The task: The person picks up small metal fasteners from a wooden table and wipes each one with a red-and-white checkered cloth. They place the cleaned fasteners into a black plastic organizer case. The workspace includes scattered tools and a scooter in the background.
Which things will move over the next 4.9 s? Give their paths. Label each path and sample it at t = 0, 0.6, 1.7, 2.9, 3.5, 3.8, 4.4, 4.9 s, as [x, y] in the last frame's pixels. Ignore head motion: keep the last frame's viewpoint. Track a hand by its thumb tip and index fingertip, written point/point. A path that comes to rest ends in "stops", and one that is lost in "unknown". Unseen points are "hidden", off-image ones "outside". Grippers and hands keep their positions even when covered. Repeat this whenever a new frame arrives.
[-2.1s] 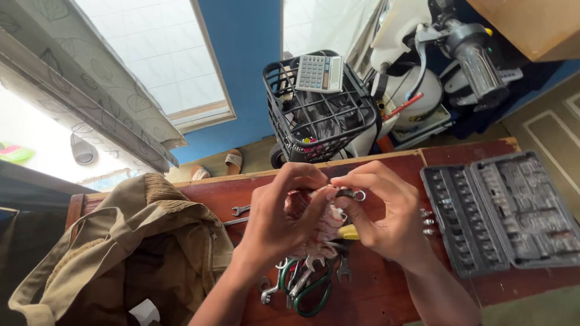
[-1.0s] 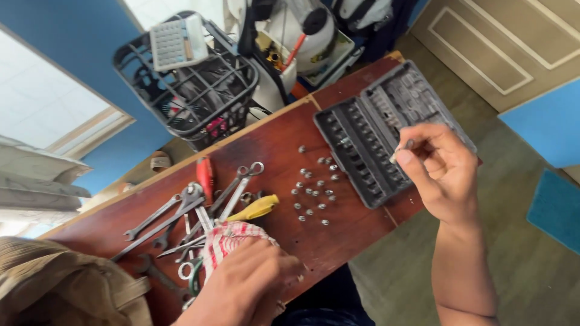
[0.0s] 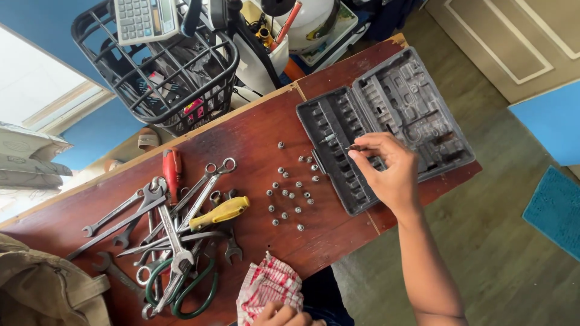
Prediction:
red-and-white checkered cloth: [269, 286] [272, 282] [273, 288] [270, 283] [269, 283] [269, 283] [267, 284] [268, 307]
small metal socket bit: [354, 148] [339, 150] [332, 151] hidden hidden hidden hidden hidden
small metal socket bit: [310, 159] [310, 159] [310, 159] [310, 159] [310, 159] [310, 159] [309, 167] [285, 177]
left hand: [318, 314]/[328, 318] [307, 293]/[310, 295] [307, 294]/[312, 299] [308, 295]/[308, 290] [307, 299]/[307, 293] [308, 300]/[307, 295] [311, 311]/[308, 296] [269, 298]/[268, 293]
right hand: [351, 151]/[356, 144] [344, 153]/[337, 148] [341, 150]/[333, 150] [327, 159]/[323, 151] [316, 167]/[312, 159] [314, 166]/[312, 158] [322, 165]/[314, 163] [291, 167]/[289, 169]

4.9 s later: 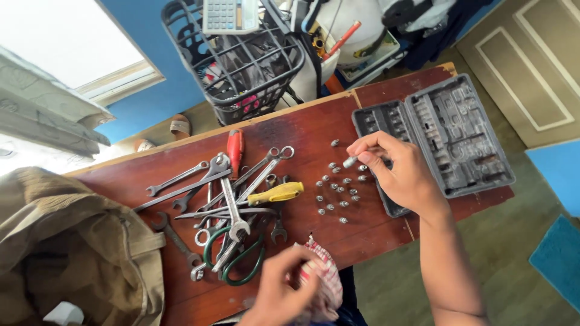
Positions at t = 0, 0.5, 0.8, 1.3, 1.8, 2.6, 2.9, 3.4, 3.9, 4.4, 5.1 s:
red-and-white checkered cloth: [319, 276] [244, 232] [204, 224] [177, 200] [112, 199] [103, 187] [131, 179] [142, 160] [160, 153] [147, 166] [155, 176]
small metal socket bit: [350, 162] [301, 181] [291, 174] [270, 158] [244, 139] [198, 144] [205, 138] [216, 130] [220, 129] [221, 125] hidden
left hand: [320, 268]/[319, 264] [220, 206]/[229, 186] [159, 187]/[184, 163] [204, 262]/[133, 124] [82, 173]/[97, 152] [68, 171]/[119, 137] [126, 183]/[164, 144] [151, 151]/[160, 130] [167, 154]/[167, 126] [141, 142]/[151, 124] [147, 151]/[158, 122]
right hand: [361, 152]/[357, 155] [294, 166]/[286, 171] [222, 207]/[232, 197] [168, 196]/[217, 202] [211, 147]/[192, 135] [185, 153]/[174, 136] [201, 143]/[211, 128] [228, 147]/[202, 121] [202, 146]/[206, 124] [208, 130]/[215, 119] [215, 136]/[195, 125]

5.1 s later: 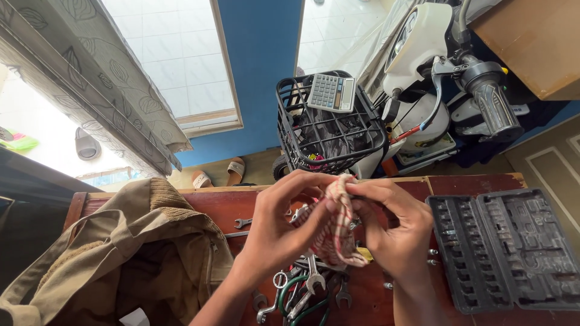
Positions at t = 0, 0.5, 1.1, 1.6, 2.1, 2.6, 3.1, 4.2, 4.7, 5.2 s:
red-and-white checkered cloth: [333, 222] [327, 212] [326, 211] [326, 225] [324, 212] [322, 216] [320, 200] [326, 207] [320, 213] [321, 198]
small metal socket bit: hidden hidden hidden hidden [349, 195] [353, 192] [358, 189] [336, 192] [348, 187] [361, 183]
left hand: [338, 202]/[343, 181] [331, 194]/[341, 180] [332, 195]/[343, 181] [334, 203]/[335, 194] [316, 203]/[331, 191] [329, 194]/[331, 186] [309, 175]/[317, 168] [320, 186]/[322, 181] [323, 191]/[326, 190] [309, 178]/[316, 168]
right hand: [357, 199]/[350, 187] [341, 205]/[348, 193] [351, 205]/[348, 190] [345, 203]/[352, 195] [352, 210]/[349, 188] [351, 197]/[352, 189] [362, 200]/[357, 179] [359, 189]/[352, 192] [334, 204]/[340, 195] [363, 197]/[361, 167]

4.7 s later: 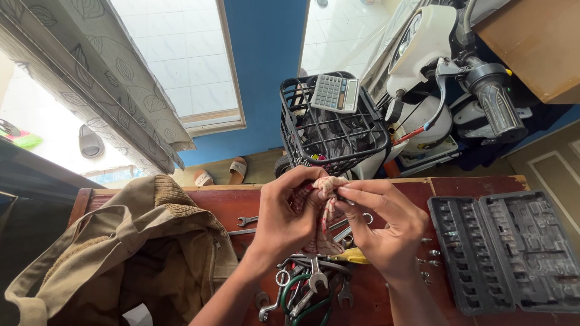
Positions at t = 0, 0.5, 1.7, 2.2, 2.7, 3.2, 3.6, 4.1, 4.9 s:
red-and-white checkered cloth: [324, 210] [324, 196] [329, 217] [324, 210] [330, 217] [326, 211] [324, 209] [322, 202] [323, 214]
small metal socket bit: [351, 185] [364, 180] [338, 189] [352, 187] [357, 198] [357, 191] [355, 195] [357, 188] [341, 193]
left hand: [326, 188]/[330, 187] [313, 175]/[319, 166] [328, 187]/[327, 180] [321, 181]/[327, 177] [323, 205]/[342, 189] [327, 193]/[334, 182] [324, 198]/[336, 186] [319, 184]/[322, 170] [326, 191]/[332, 185]
right hand: [337, 202]/[343, 192] [366, 195]/[365, 165] [364, 190]/[357, 195] [356, 188]/[356, 181] [351, 202]/[353, 191] [363, 194]/[363, 186] [348, 202]/[358, 195] [355, 204]/[361, 175] [339, 206]/[343, 189]

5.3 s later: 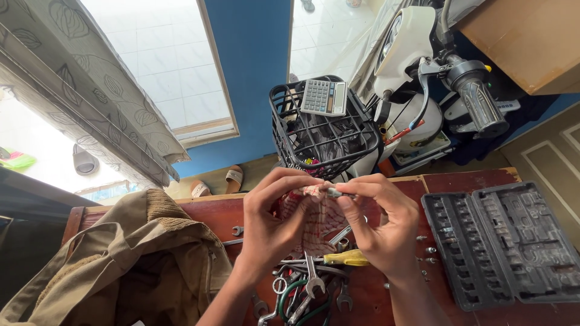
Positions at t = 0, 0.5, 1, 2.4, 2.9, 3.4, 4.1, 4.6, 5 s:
small metal socket bit: [333, 192] [331, 193] [335, 192] [335, 198] [332, 196] [339, 189] [348, 189] [344, 191] [348, 194]
right hand: [341, 198]/[340, 191] [345, 194]/[339, 185] [339, 198]/[338, 186] [336, 207]/[346, 194] [331, 201]/[338, 192] [342, 195]/[342, 185] [341, 196]/[351, 185] [343, 196]/[352, 189] [365, 186]/[352, 184]

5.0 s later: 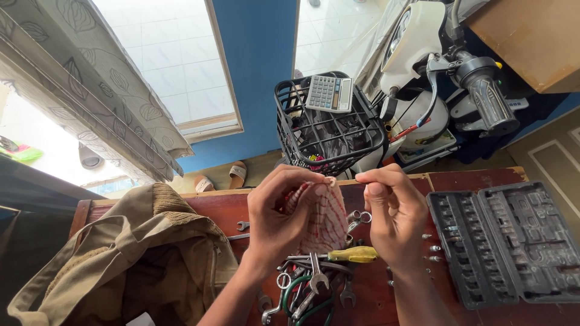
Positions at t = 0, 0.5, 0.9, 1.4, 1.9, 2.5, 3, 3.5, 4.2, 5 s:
red-and-white checkered cloth: [322, 216] [321, 217] [322, 209] [335, 201] [335, 204] [325, 203] [318, 211] [322, 217] [320, 220] [326, 224]
small metal socket bit: [355, 190] [359, 194] [362, 197] [376, 197] [392, 197] [393, 195] [346, 193] [372, 183] hidden hidden
left hand: [318, 183]/[322, 182] [331, 195]/[324, 179] [317, 178]/[315, 169] [306, 189]/[315, 176] [317, 226]/[332, 205] [308, 207]/[327, 179] [315, 182]/[336, 187] [315, 193]/[321, 181] [327, 193]/[346, 175] [326, 187]/[347, 169]
right hand: [372, 183]/[359, 181] [333, 215]/[346, 209] [334, 210]/[349, 212] [361, 187]/[391, 194] [356, 194]/[382, 215] [401, 194]/[387, 199] [336, 195]/[349, 185] [368, 183]/[382, 187] [339, 190]/[347, 188] [352, 180]/[354, 180]

